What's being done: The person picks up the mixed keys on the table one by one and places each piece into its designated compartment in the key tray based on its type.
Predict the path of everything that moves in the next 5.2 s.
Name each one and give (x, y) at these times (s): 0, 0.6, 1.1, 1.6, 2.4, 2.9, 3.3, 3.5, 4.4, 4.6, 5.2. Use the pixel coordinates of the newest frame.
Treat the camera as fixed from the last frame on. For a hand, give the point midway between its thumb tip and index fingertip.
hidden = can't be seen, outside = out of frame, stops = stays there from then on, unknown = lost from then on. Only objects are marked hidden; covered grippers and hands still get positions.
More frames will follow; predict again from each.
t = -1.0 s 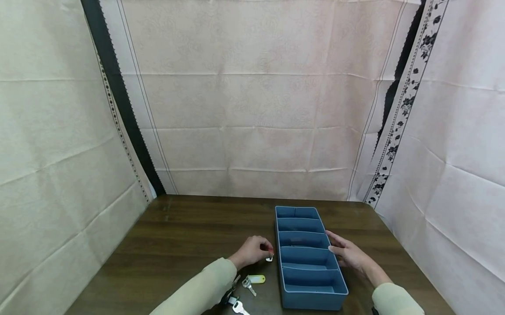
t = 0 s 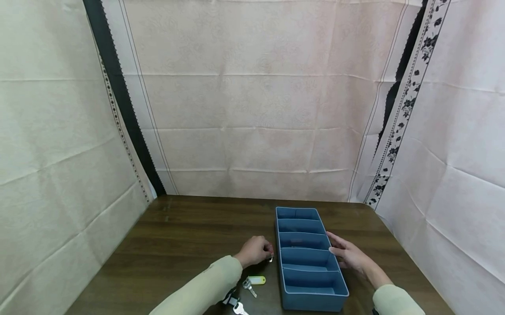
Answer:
key with red tag: (271, 259) (267, 251) (263, 240) (264, 233) (273, 223) (283, 223) (294, 227) (297, 229) hidden hidden hidden
left hand: (270, 256) (266, 247) (263, 236) (261, 228) (270, 217) (282, 215) (292, 219) (295, 221) (296, 220) (291, 219) (276, 222)

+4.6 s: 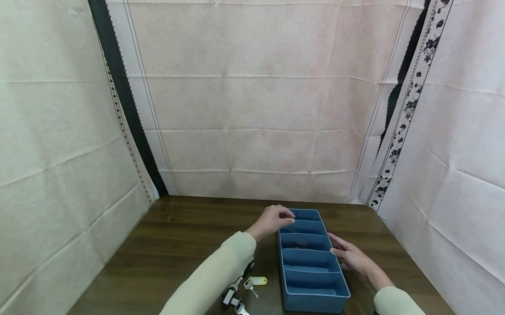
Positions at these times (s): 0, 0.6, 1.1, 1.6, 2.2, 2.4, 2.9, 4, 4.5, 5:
key with black tag: (230, 295) (230, 295) (230, 295) (230, 295) (230, 295) (230, 296) (230, 296) (236, 274) (242, 261) (249, 253)
left hand: (293, 220) (277, 222) (258, 239) (237, 264) (233, 289) (233, 291) (233, 292) (235, 269) (241, 255) (249, 245)

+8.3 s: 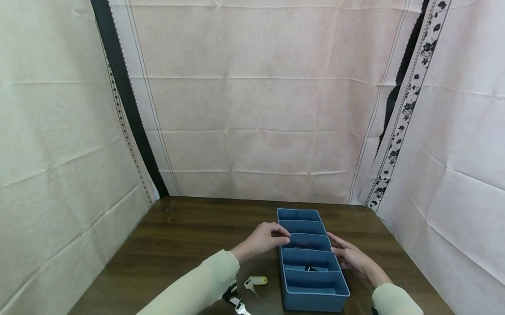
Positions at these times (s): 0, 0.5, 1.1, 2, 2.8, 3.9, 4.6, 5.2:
key with black tag: (238, 305) (238, 305) (238, 305) (240, 307) (241, 306) (242, 288) (251, 266) (263, 254)
left hand: (288, 239) (269, 245) (250, 267) (240, 299) (241, 304) (240, 280) (250, 258) (262, 247)

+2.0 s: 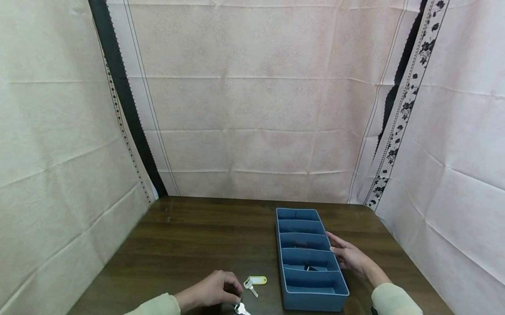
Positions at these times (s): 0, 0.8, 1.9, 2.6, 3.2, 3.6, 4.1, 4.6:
key with black tag: (239, 307) (241, 306) (242, 288) (251, 266) (262, 254) (271, 250) (286, 249) (301, 254)
left hand: (239, 299) (240, 304) (239, 280) (250, 257) (261, 247) (270, 241) (286, 239) (302, 244)

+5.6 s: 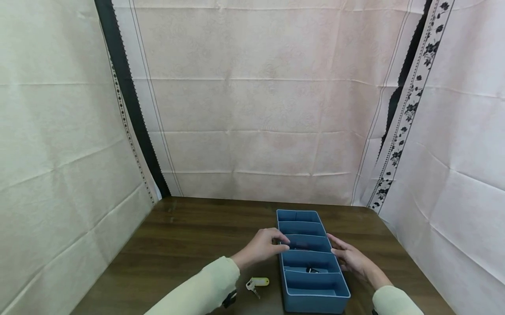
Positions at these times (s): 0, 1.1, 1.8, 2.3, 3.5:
key with yellow tag: (257, 283) (257, 283) (258, 284) (259, 283) (274, 260)
left hand: (288, 246) (251, 274) (252, 279) (251, 281) (274, 249)

